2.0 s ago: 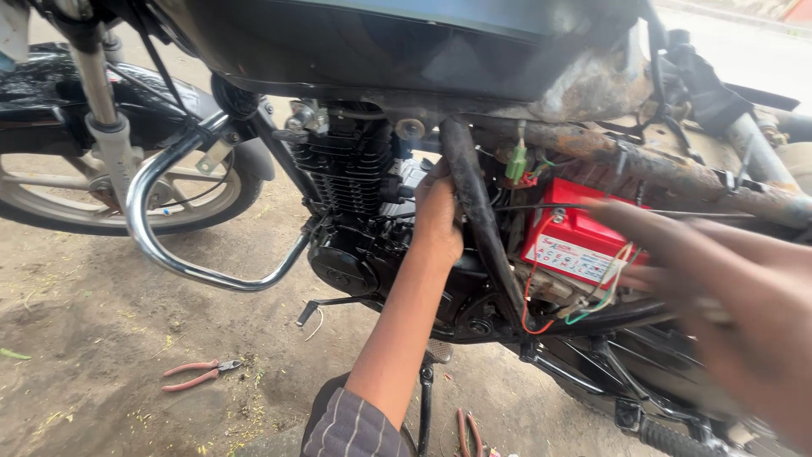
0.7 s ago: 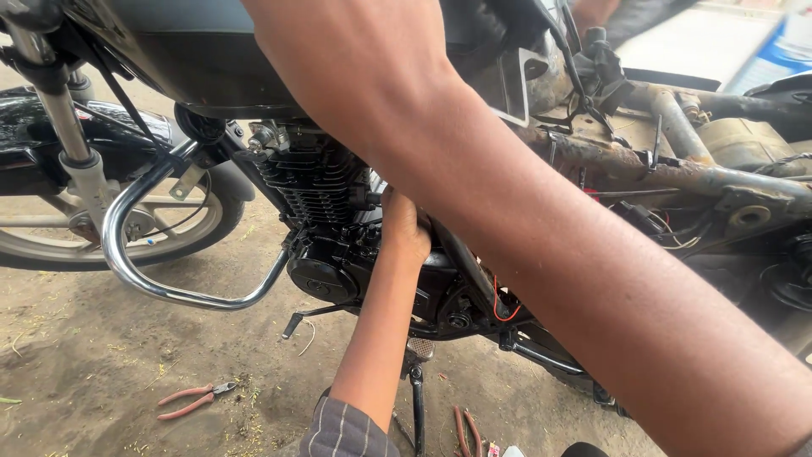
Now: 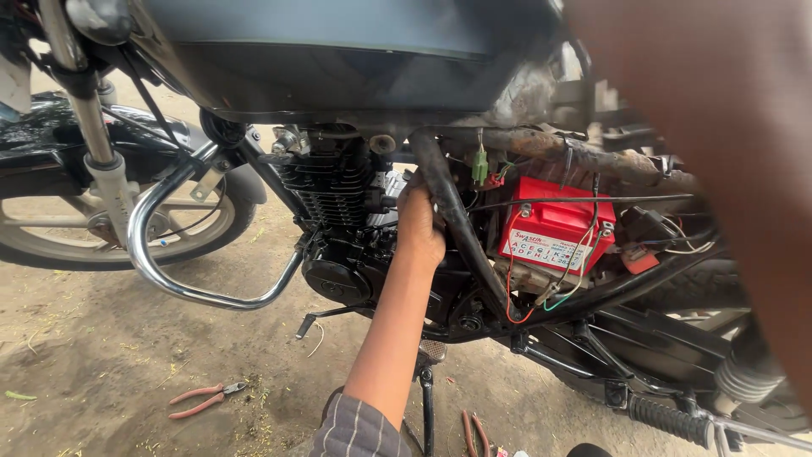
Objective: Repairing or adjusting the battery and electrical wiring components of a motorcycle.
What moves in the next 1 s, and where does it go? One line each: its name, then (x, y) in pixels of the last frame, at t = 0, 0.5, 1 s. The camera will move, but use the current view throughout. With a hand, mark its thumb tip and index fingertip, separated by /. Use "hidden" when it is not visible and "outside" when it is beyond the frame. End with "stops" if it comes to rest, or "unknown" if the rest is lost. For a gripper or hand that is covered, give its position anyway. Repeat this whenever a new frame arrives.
right hand: (565, 42)/outside (599, 35)/(593, 23) (494, 115)/(464, 81)

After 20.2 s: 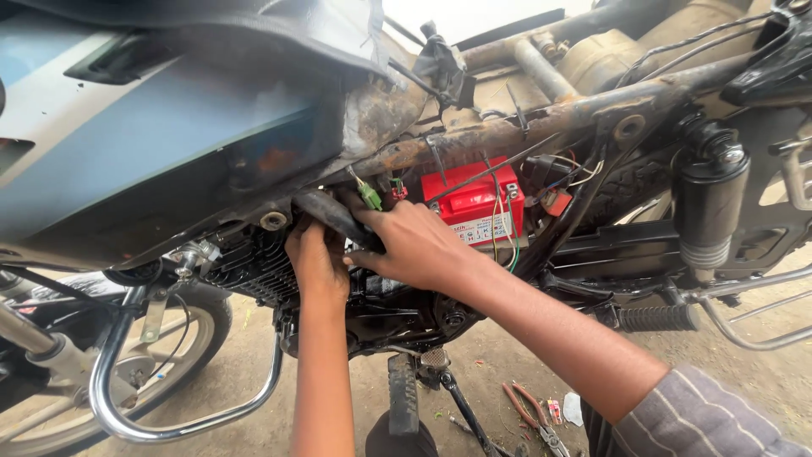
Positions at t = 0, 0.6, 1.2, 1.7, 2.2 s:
right hand: (352, 261)/(369, 227) (345, 258)/(366, 226) (350, 261)/(353, 206) (342, 257)/(356, 221) (341, 258)/(355, 221)

